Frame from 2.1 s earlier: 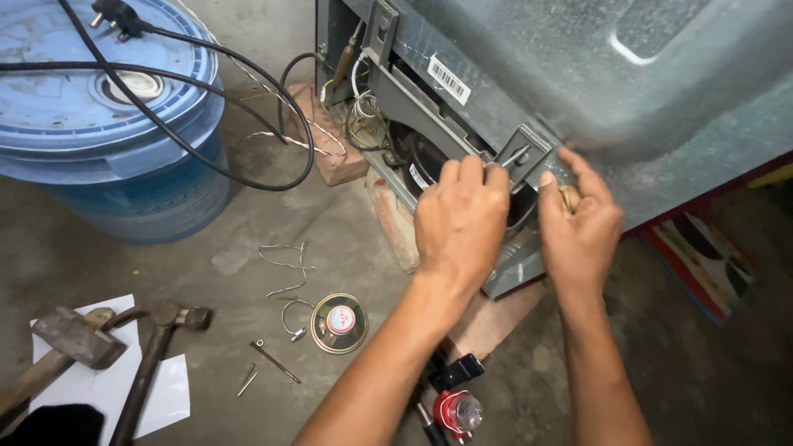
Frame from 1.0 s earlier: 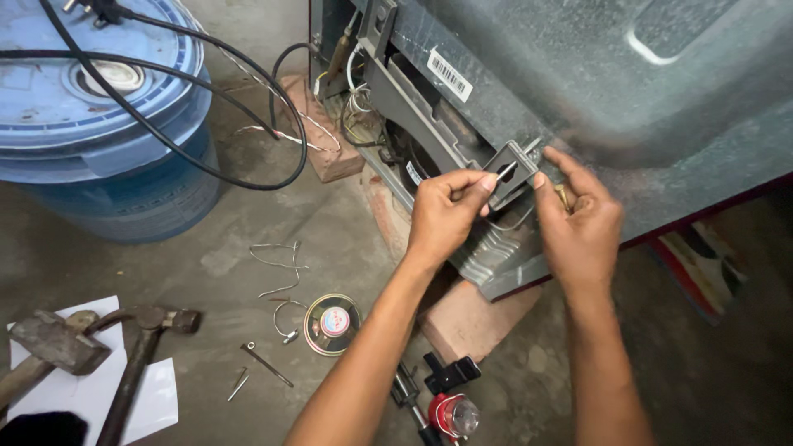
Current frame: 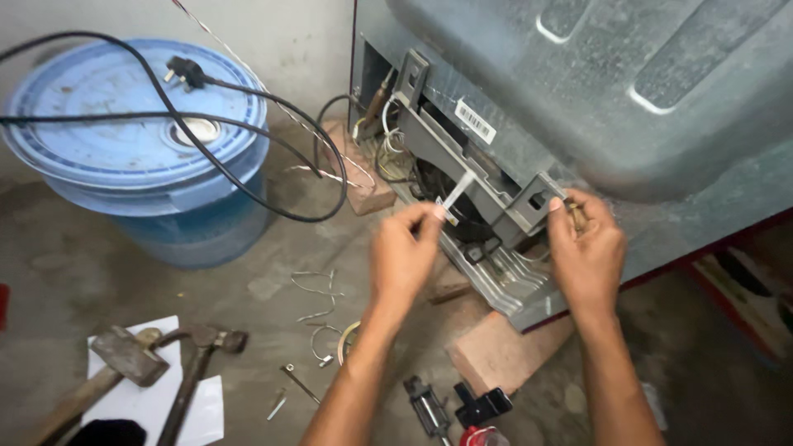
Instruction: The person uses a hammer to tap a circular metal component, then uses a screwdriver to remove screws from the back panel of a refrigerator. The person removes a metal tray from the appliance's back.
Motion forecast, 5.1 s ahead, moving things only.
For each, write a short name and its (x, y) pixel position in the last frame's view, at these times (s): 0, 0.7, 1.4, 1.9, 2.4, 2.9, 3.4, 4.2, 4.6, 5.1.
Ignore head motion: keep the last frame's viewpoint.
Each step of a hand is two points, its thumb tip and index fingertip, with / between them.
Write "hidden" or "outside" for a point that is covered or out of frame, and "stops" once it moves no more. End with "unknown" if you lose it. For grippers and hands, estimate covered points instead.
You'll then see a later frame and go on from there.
dark-handled screwdriver: (446, 203) (391, 96) (396, 106) (397, 104) (402, 82) (400, 103) (407, 101) (407, 117) (400, 90) (412, 111)
left hand: (441, 208)/(438, 207) (389, 106)/(386, 103) (389, 112)/(389, 113) (393, 109)/(391, 111) (397, 85)/(392, 88) (396, 96)/(405, 102) (401, 99)/(412, 102) (400, 106)/(412, 106) (397, 98)/(395, 98) (406, 105)/(418, 101)

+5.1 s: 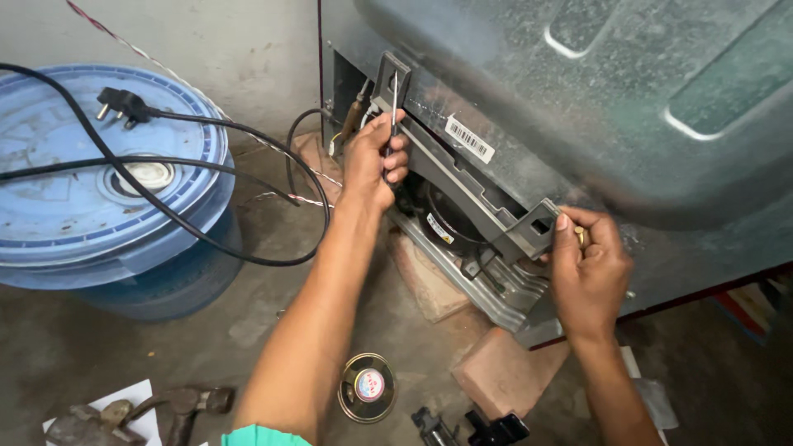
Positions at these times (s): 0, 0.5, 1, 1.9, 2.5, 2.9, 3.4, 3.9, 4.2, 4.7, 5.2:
dark-handled screwdriver: (393, 125) (390, 110) (381, 108) (374, 97) (375, 108) (360, 119) (337, 142) (313, 189) (315, 201) (317, 206) (312, 185)
gray refrigerator drip tray: (452, 173) (455, 172) (455, 172) (454, 171) (449, 182) (445, 194) (436, 218) (437, 240) (441, 246) (445, 252) (437, 252)
small brass piece: (580, 235) (577, 236) (589, 233) (589, 231) (591, 234) (586, 259) (566, 295) (529, 363) (527, 382) (530, 385) (526, 376)
left hand: (385, 119)/(398, 114) (385, 112)/(393, 114) (380, 109)/(383, 104) (373, 113)/(372, 104) (372, 114)/(369, 107) (355, 126)/(353, 120) (328, 157)/(333, 158) (304, 200)/(305, 200) (303, 216)/(305, 214) (308, 220)/(308, 219) (302, 197)/(302, 195)
right hand: (561, 217)/(560, 213) (552, 222)/(561, 216) (565, 217)/(572, 212) (565, 216)/(573, 211) (565, 217)/(570, 212) (560, 239)/(566, 235) (541, 279)/(550, 270) (507, 338)/(521, 335) (504, 351)/(518, 351) (507, 352)/(522, 356) (504, 351)/(518, 346)

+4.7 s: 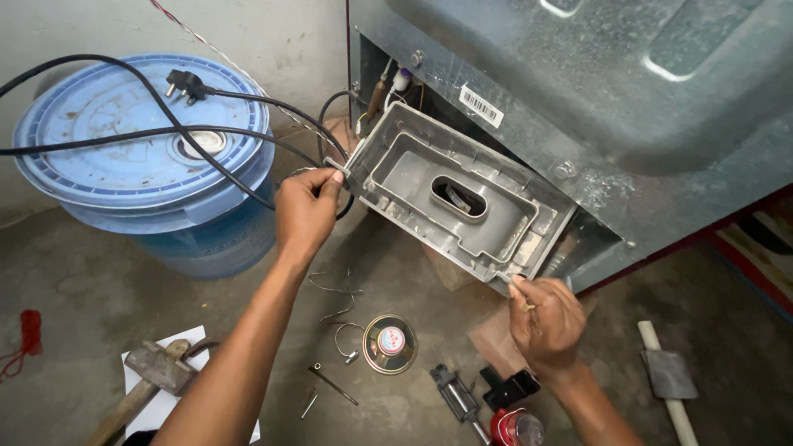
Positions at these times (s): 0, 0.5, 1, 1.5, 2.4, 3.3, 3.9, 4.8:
dark-handled screwdriver: (347, 164) (343, 142) (340, 136) (345, 152) (343, 161) (354, 155) (348, 158) (361, 103)
gray refrigerator drip tray: (456, 198) (448, 197) (432, 213) (459, 207) (462, 198) (461, 187) (453, 198) (457, 177)
small brass piece: (529, 307) (526, 301) (536, 294) (530, 330) (521, 326) (509, 322) (517, 305) (561, 246)
left hand: (339, 174)/(339, 175) (334, 152)/(335, 152) (332, 146)/(334, 149) (339, 150)/(333, 184) (337, 160)/(339, 183) (347, 161)/(348, 183) (344, 159)/(347, 183) (358, 98)/(361, 130)
right hand: (510, 283)/(522, 282) (507, 282)/(519, 276) (514, 277)/(523, 266) (508, 303)/(521, 302) (497, 307)/(514, 306) (488, 309)/(503, 306) (498, 299)/(508, 293) (535, 235)/(544, 230)

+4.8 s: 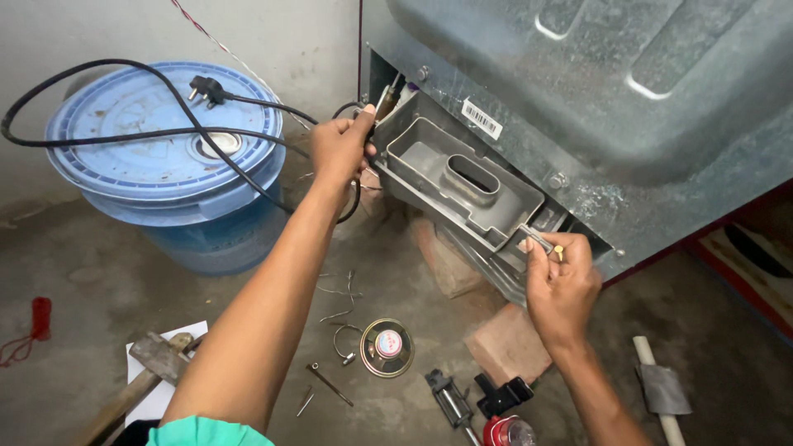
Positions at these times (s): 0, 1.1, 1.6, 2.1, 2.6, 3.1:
dark-handled screwdriver: (373, 115) (384, 125) (400, 122) (399, 106) (402, 94) (404, 95)
gray refrigerator drip tray: (461, 186) (464, 163) stops
small brass piece: (558, 253) (570, 209) (576, 203) (577, 200) (575, 205) (574, 207)
left hand: (370, 111)/(371, 140) (396, 130)/(387, 131) (415, 123)/(407, 123) (400, 117)/(398, 109) (423, 105)/(408, 87) (421, 105)/(405, 77)
right hand: (534, 242)/(542, 238) (544, 198)/(553, 198) (550, 188)/(559, 190) stops

